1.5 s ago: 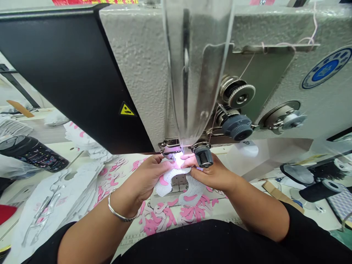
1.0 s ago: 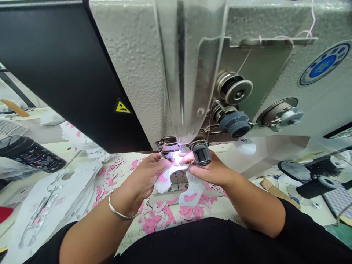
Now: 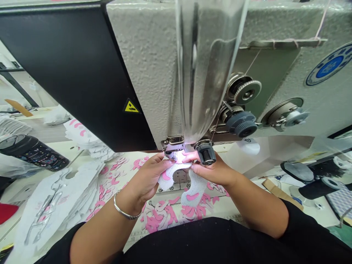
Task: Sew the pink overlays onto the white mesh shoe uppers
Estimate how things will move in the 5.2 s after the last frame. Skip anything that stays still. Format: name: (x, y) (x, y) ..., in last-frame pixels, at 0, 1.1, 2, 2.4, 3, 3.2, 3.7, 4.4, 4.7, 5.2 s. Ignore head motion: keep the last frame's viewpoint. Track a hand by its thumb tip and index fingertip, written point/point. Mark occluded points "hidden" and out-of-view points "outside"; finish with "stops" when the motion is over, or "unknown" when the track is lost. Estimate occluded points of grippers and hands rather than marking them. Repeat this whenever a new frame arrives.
white mesh shoe upper: (182, 166) (182, 159) (181, 181) (183, 182) (182, 182) (183, 182) (180, 181) (182, 183) (180, 183) (178, 182)
left hand: (177, 162)/(175, 159) (164, 156)/(161, 161) (178, 162)/(179, 166) (179, 162)/(180, 162) (179, 163)/(177, 167) (178, 163)/(176, 167) (176, 163)/(173, 168) (177, 162)/(176, 164) (178, 162)/(178, 162) (176, 163)/(175, 164)
right hand: (193, 165)/(183, 165) (187, 171)/(180, 167) (189, 171)/(177, 165) (195, 168)/(181, 165) (193, 168)/(179, 166) (193, 168)/(179, 166) (194, 169)/(176, 163) (192, 172)/(180, 164) (190, 174)/(179, 164) (187, 174)/(178, 164)

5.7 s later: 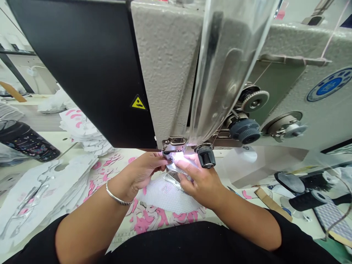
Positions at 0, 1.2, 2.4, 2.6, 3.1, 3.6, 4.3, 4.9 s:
white mesh shoe upper: (172, 181) (177, 173) (173, 167) (171, 168) (180, 167) (180, 166) (178, 172) (175, 173)
small pink overlay: hidden hidden hidden (127, 163) (172, 203) (169, 168) (171, 172) (172, 172)
left hand: (173, 161)/(169, 163) (166, 173)/(162, 174) (131, 163)/(129, 165) (130, 162)/(127, 167) (166, 211)/(168, 206) (168, 166)/(164, 166) (171, 168)/(166, 172) (173, 167)/(165, 171)
right hand: (181, 174)/(176, 163) (193, 163)/(188, 157) (190, 174)/(182, 163) (188, 177)/(180, 168) (174, 206)/(180, 215) (185, 176)/(179, 168) (186, 178)/(180, 176) (185, 179)/(174, 176)

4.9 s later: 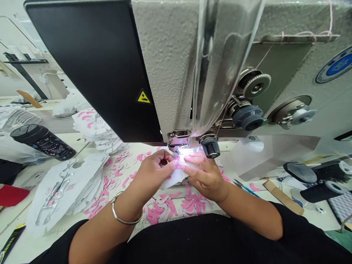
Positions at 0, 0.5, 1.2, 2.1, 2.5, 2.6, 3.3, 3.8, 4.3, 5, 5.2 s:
white mesh shoe upper: (181, 166) (180, 166) (183, 166) (183, 166) (183, 167) (183, 167) (182, 163) (180, 159) (184, 157) stops
small pink overlay: (178, 165) (180, 165) (182, 159) (181, 158) (181, 159) (181, 159) (182, 154) (182, 152) (183, 151) hidden hidden
left hand: (179, 160)/(172, 164) (180, 159)/(174, 160) (183, 158)/(181, 154) (183, 158)/(183, 156) (182, 160)/(179, 161) (183, 158)/(179, 161) (180, 158)/(173, 166) (173, 152)/(170, 154) (171, 157)/(168, 160) (171, 149)/(170, 152) (171, 149)/(169, 152)
right hand: (191, 171)/(180, 168) (192, 171)/(182, 169) (194, 160)/(185, 165) (196, 158)/(188, 161) (195, 158)/(186, 160) (196, 158)/(186, 160) (196, 157)/(186, 160) (194, 162)/(184, 164) (191, 171)/(183, 165) (184, 170)/(177, 160) (186, 168)/(178, 160)

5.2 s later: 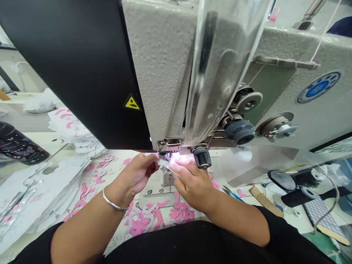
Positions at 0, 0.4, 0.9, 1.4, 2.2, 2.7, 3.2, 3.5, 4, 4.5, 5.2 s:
white mesh shoe upper: (174, 162) (171, 160) (168, 178) (169, 180) (167, 185) (168, 185) (168, 184) (166, 186) (177, 168) (169, 183) (169, 186)
small pink overlay: hidden hidden hidden hidden hidden hidden hidden (91, 186) (168, 196) (161, 171) (171, 171)
left hand: (161, 155)/(159, 159) (157, 154)/(154, 157) (165, 239)/(174, 221) (153, 177)/(154, 172) (132, 188)/(131, 188) (79, 215)/(81, 214) (94, 203)/(91, 202) (107, 184)/(104, 184) (169, 200)/(168, 196) (161, 170)/(156, 168) (170, 169)/(166, 172)
right hand: (176, 176)/(168, 167) (176, 174)/(170, 168) (178, 169)/(176, 166) (184, 173)/(178, 169) (183, 172)/(173, 168) (181, 173)/(173, 170) (181, 173)/(173, 170) (183, 178)/(173, 174) (168, 193)/(175, 199) (184, 175)/(177, 170) (181, 177)/(174, 175)

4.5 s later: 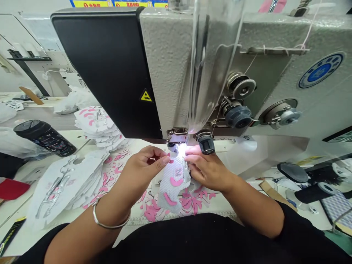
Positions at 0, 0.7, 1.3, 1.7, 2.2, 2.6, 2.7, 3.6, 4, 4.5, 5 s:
small pink overlay: (170, 160) (179, 161) (180, 161) (179, 161) (178, 160) (179, 158) (179, 158) (178, 157) (179, 159) (182, 158) (183, 157)
left hand: (170, 159)/(166, 158) (178, 159)/(174, 162) (178, 159)/(174, 162) (176, 157)/(173, 161) (179, 155)/(173, 151) (182, 152)/(177, 151) (182, 152)/(177, 151) (181, 155)/(178, 154) (168, 163)/(169, 157) (92, 177)/(87, 168) (91, 175)/(89, 167)

